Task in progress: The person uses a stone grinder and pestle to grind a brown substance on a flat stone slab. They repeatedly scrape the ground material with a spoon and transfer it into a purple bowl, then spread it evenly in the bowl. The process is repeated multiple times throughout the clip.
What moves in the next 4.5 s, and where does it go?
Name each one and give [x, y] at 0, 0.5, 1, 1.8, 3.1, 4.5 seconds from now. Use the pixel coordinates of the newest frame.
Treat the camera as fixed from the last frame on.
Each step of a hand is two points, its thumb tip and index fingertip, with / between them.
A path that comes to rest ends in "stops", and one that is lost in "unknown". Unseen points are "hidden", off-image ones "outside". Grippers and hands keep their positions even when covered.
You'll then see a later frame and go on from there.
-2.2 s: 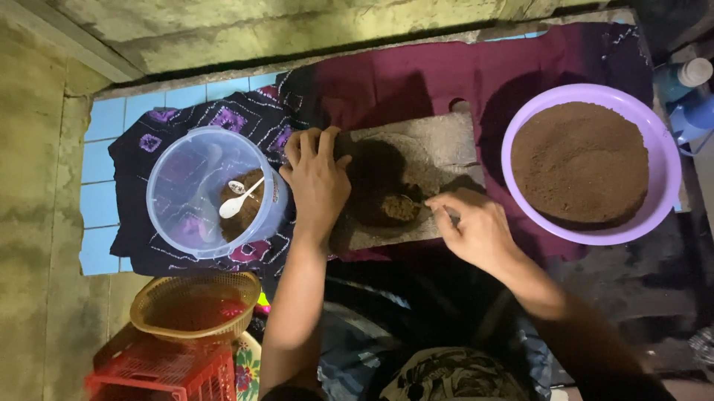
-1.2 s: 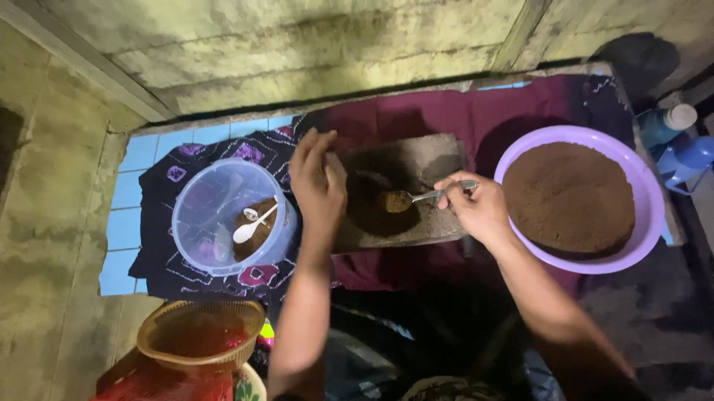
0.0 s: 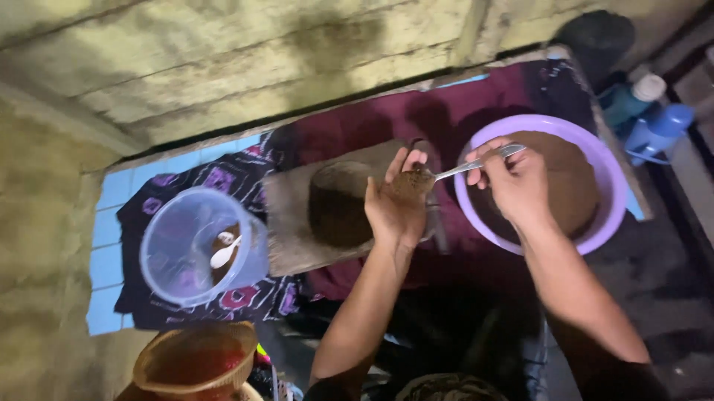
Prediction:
metal spoon: [457, 169] [592, 184] [582, 216] [555, 185] [607, 155] [620, 184]
left hand: [370, 177]/[405, 149] [461, 156]/[498, 140] [475, 179]/[479, 151] [472, 186]/[472, 151] stops
right hand: [483, 155]/[469, 161] [630, 169]/[607, 179] [615, 215]/[595, 218] [579, 185]/[565, 188] [635, 157]/[621, 157] [647, 192]/[624, 197]

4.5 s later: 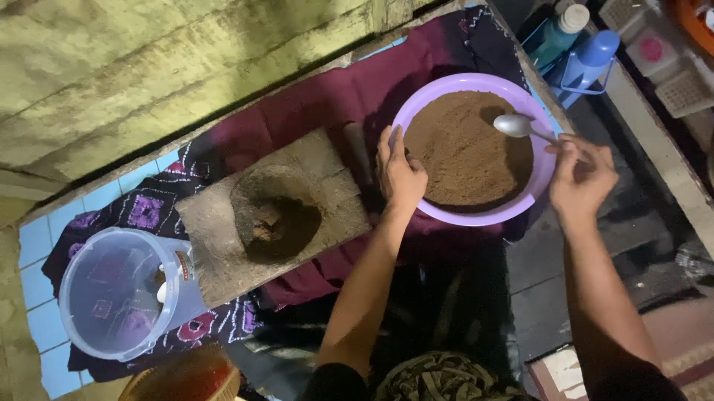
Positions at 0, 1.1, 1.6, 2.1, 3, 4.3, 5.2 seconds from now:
metal spoon: [543, 136] hidden [316, 212] [306, 239] [300, 191] [512, 158] [507, 122]
left hand: [408, 162]/[398, 127] [229, 190]/[218, 182] [227, 199]/[213, 191] [228, 199]/[215, 193] [160, 224]/[186, 183] [424, 134]/[428, 113] [410, 156]/[396, 123]
right hand: [569, 142]/[550, 148] [263, 245]/[259, 248] [326, 217]/[314, 218] [320, 228]/[313, 231] [319, 170]/[307, 173] [542, 162]/[530, 168] [535, 118]/[525, 119]

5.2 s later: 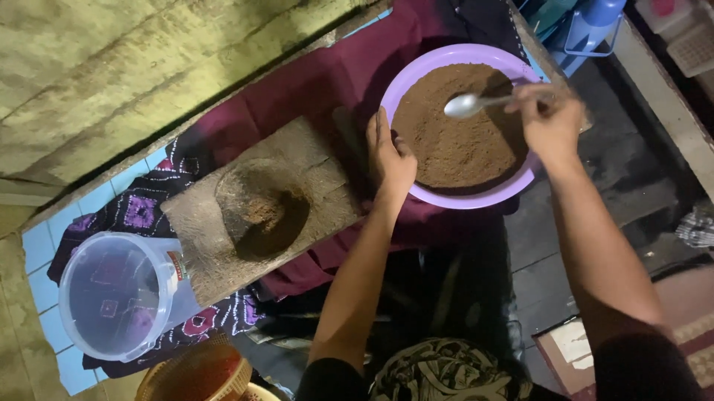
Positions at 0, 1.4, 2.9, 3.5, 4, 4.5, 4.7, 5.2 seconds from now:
metal spoon: [496, 100] [550, 136] hidden [286, 205] [292, 215] [276, 213] [268, 210] [264, 183]
left hand: [396, 143]/[380, 109] [398, 146]/[377, 110] [218, 188]/[204, 184] [214, 189]/[202, 188] [216, 190]/[203, 188] [201, 188]/[196, 181] [144, 190]/[163, 175] [170, 215]/[195, 177]
right hand: [526, 94]/[516, 96] [582, 134]/[567, 136] [238, 253]/[231, 264] [293, 203]/[295, 208] [298, 213]/[297, 213] [288, 210]/[285, 216] [283, 204]/[275, 208] [284, 174]/[273, 181]

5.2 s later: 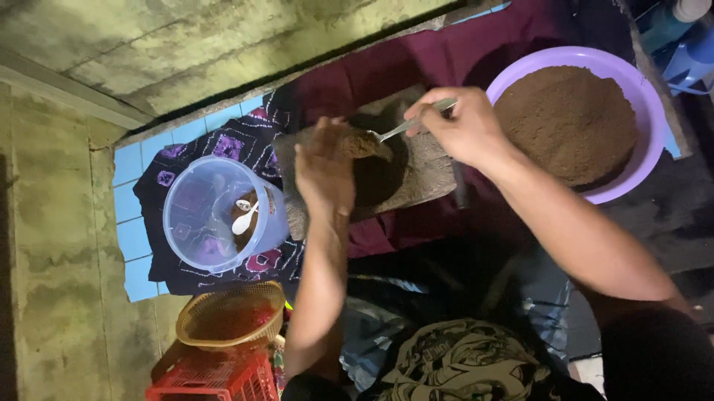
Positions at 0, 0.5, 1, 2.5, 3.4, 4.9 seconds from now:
metal spoon: [399, 128] [457, 121] [632, 111] [619, 111] [629, 139] [666, 129]
left hand: [295, 145]/[321, 116] [362, 133]/[402, 99] [517, 102]/[530, 69] [502, 134]/[497, 92] stops
right hand: [421, 123]/[408, 128] [481, 108]/[468, 113] [681, 113]/[651, 117] [643, 117]/[629, 112] [641, 159]/[631, 150] [687, 148]/[674, 142]

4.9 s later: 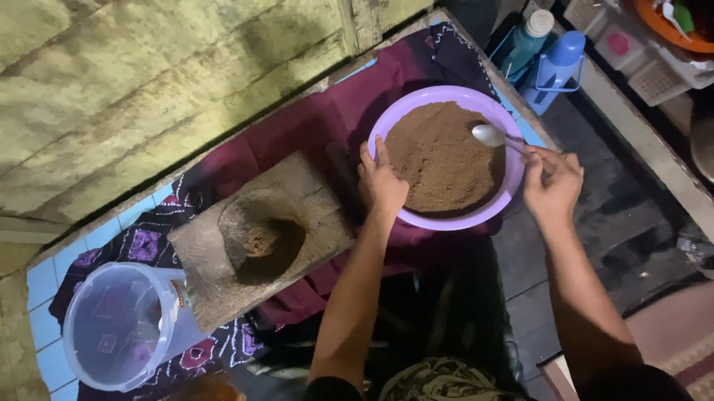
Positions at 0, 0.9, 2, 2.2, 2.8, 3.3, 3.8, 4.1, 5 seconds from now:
metal spoon: [515, 144] [472, 204] [452, 156] [472, 116] [446, 131] [462, 201] [499, 157] [435, 154] [287, 245]
left hand: [393, 176]/[377, 140] [395, 175]/[377, 138] [396, 176]/[377, 139] [395, 176]/[377, 139] [394, 175]/[377, 139] [390, 167]/[377, 139] [394, 163]/[382, 133] [304, 194]/[302, 156] [226, 234]/[209, 221]
right hand: [536, 156]/[525, 153] [485, 218]/[488, 221] [469, 146]/[461, 151] [496, 108]/[485, 109] [460, 126]/[458, 133] [480, 205]/[476, 198] [536, 154]/[531, 165] [470, 153]/[457, 149] [296, 245]/[294, 249]

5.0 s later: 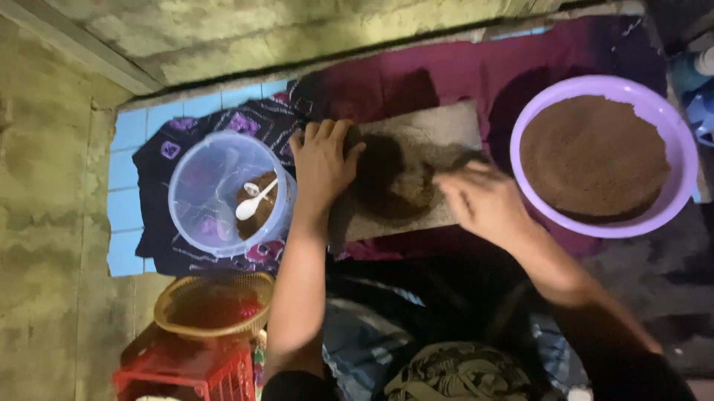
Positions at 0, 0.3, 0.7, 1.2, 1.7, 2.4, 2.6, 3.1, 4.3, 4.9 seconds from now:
metal spoon: [433, 182] [432, 189] [423, 188] [428, 172] [445, 152] [459, 155] [472, 153] [669, 161] [627, 176] [685, 167]
left hand: [363, 148]/[351, 128] [362, 146]/[352, 125] [361, 143]/[351, 124] [344, 117]/[350, 111] [315, 166]/[330, 137] [365, 158]/[398, 130] [377, 154]/[413, 125] [502, 129]/[547, 111] [529, 154]/[525, 120] [532, 155]/[525, 122]
right hand: [446, 185]/[436, 188] [440, 188]/[436, 186] [441, 181]/[435, 186] [454, 162]/[440, 163] [471, 143]/[457, 144] [493, 138]/[475, 144] [511, 132]/[492, 139] outside/[700, 159] [657, 176]/[647, 178] [712, 171]/[703, 178]

